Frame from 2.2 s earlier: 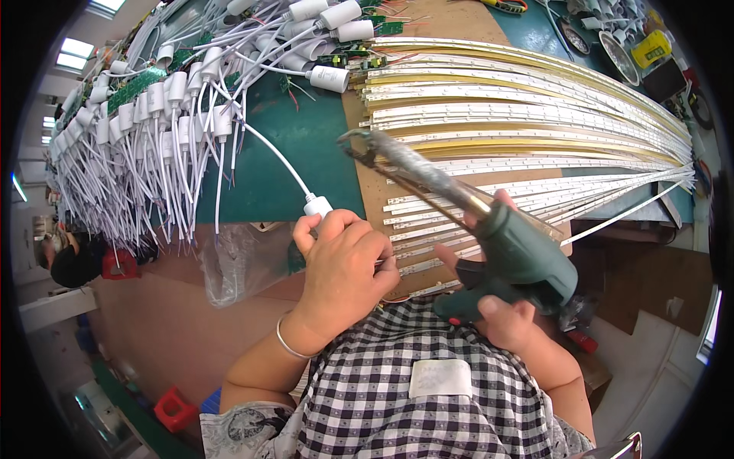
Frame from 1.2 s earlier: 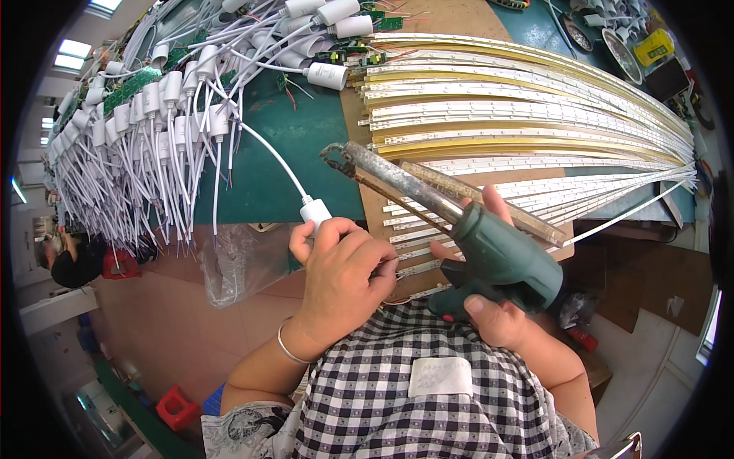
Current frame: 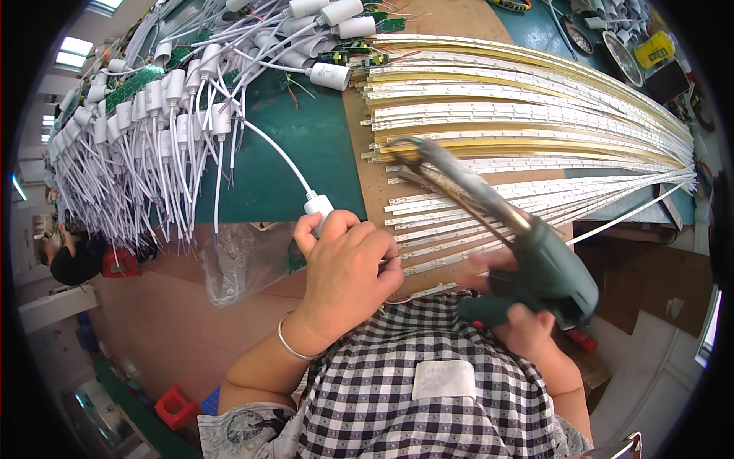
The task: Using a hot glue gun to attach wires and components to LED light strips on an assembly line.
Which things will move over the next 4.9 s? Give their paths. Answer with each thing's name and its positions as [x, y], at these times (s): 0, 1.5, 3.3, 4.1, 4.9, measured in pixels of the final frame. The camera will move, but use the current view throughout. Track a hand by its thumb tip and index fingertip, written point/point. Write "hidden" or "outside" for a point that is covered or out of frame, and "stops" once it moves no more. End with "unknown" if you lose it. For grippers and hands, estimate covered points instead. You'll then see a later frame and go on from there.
green soldering gun: [539, 255] [522, 299] [510, 313] [489, 240] [487, 241]
right hand: [515, 308]/[505, 221] [501, 330]/[495, 300] [499, 341]/[512, 304] [470, 302]/[491, 193] [467, 303]/[488, 194]

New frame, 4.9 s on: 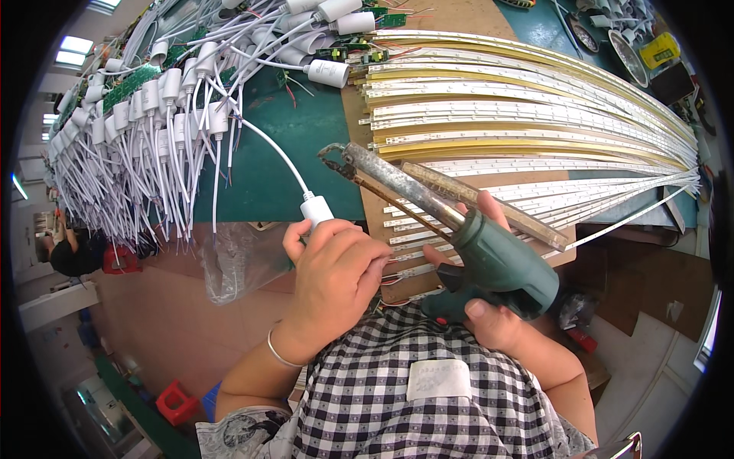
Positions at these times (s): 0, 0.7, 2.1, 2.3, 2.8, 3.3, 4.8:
green soldering gun: [487, 243] [488, 243] [486, 242] [486, 240] [483, 240] [483, 240] [510, 315]
white end cap with cable and circuit board: [318, 210] [318, 235] [315, 237] [314, 237] [312, 239] [323, 243] [325, 242]
left hand: [377, 261]/[383, 255] [383, 272]/[386, 267] [381, 264]/[386, 262] [380, 266]/[386, 262] [380, 270]/[388, 262] [378, 277]/[387, 263] [382, 272]/[387, 260]
right hand: [465, 308]/[489, 194] [465, 305]/[485, 195] [464, 303]/[480, 198] [466, 301]/[477, 196] [465, 300]/[477, 195] [461, 299]/[476, 199] [507, 339]/[505, 315]

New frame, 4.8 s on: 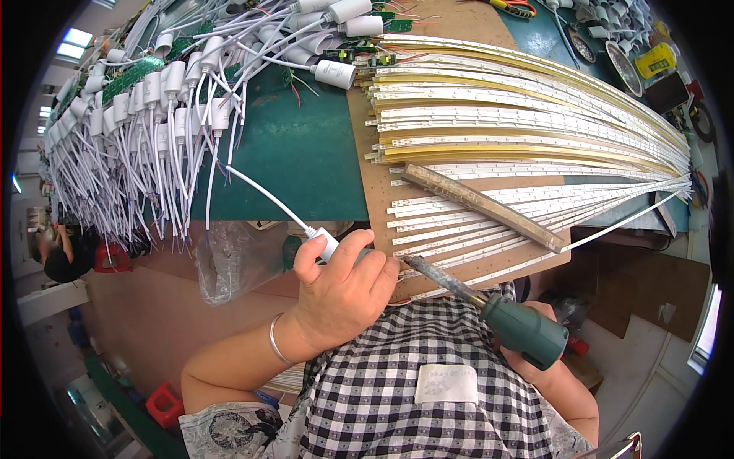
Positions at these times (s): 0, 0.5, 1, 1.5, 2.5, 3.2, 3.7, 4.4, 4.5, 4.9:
green soldering gun: [507, 316] [506, 317] [530, 257] [480, 242] [482, 237] [481, 234] [480, 233] [479, 232] [479, 231] [541, 256]
right hand: [505, 339]/[503, 316] [499, 344]/[497, 324] [509, 315]/[513, 212] [464, 305]/[478, 188] [469, 296]/[481, 184] [470, 295]/[480, 187] unknown

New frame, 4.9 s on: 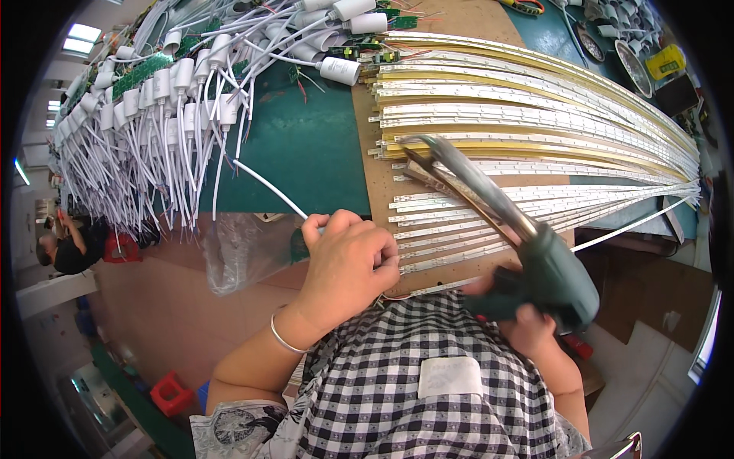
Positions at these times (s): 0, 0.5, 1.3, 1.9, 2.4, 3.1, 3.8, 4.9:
green soldering gun: [544, 257] [512, 316] [516, 314] [527, 307] [525, 306] [545, 291] [567, 274] [600, 226]
white end cap with cable and circuit board: [321, 229] [323, 229] [323, 229] [325, 230] [322, 230] [318, 231] [340, 319] hidden
right hand: [510, 314]/[498, 240] [501, 338]/[515, 307] [499, 343]/[498, 326] [508, 338]/[519, 296] [507, 335]/[516, 294] [529, 323]/[511, 292] [559, 310]/[540, 269] [590, 261]/[578, 219]

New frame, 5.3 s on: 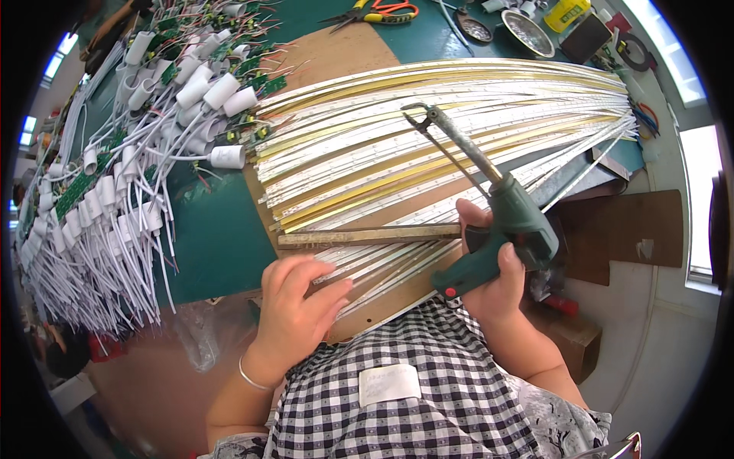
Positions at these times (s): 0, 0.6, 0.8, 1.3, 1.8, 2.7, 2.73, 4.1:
green soldering gun: [513, 207] [523, 210] [523, 215] [526, 210] [519, 221] [545, 219] [549, 220] [549, 231]
left hand: [342, 303]/[345, 287] [352, 328]/[351, 319] [345, 317]/[352, 306] [337, 314]/[352, 300] [377, 316]/[377, 269] [378, 313]/[370, 256] [361, 305]/[354, 253] [260, 60]/[247, 49]
right hand: [510, 248]/[490, 206] [518, 248]/[502, 202] [517, 252]/[506, 199] [522, 253]/[504, 192] [511, 265]/[497, 198] [539, 262]/[525, 194] [540, 264]/[524, 195] [549, 274]/[518, 216]

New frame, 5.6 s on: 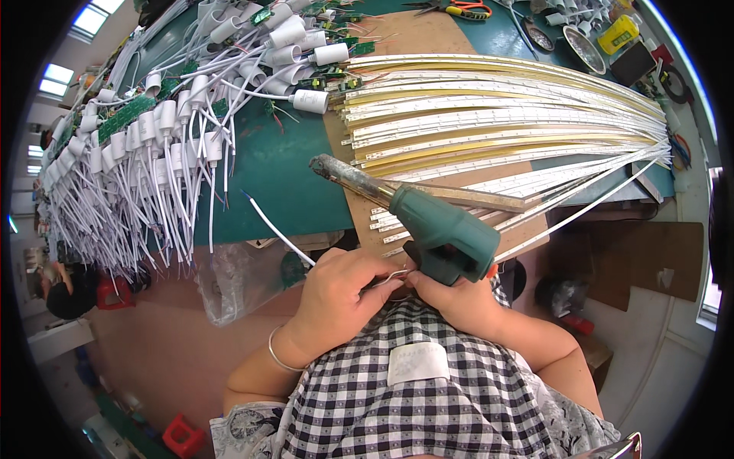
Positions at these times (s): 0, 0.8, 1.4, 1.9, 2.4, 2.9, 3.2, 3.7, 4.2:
green soldering gun: [427, 218] [416, 217] [500, 227] [512, 277] [483, 251] [436, 233] [431, 236] [433, 234] [504, 302]
white end cap with cable and circuit board: [323, 271] [316, 273] [303, 259] [308, 264] [309, 262] [307, 260] [306, 259] stops
left hand: [395, 284]/[393, 273] [382, 292]/[386, 279] [365, 278]/[375, 263] [364, 276]/[377, 257] [368, 269]/[375, 256] stops
right hand: [407, 279]/[406, 261] [401, 276]/[403, 254] [462, 278]/[460, 254] [480, 307]/[475, 278] [457, 306]/[448, 230] [429, 295]/[416, 215] [424, 294]/[416, 219] [426, 288]/[418, 214] [492, 308]/[484, 304]

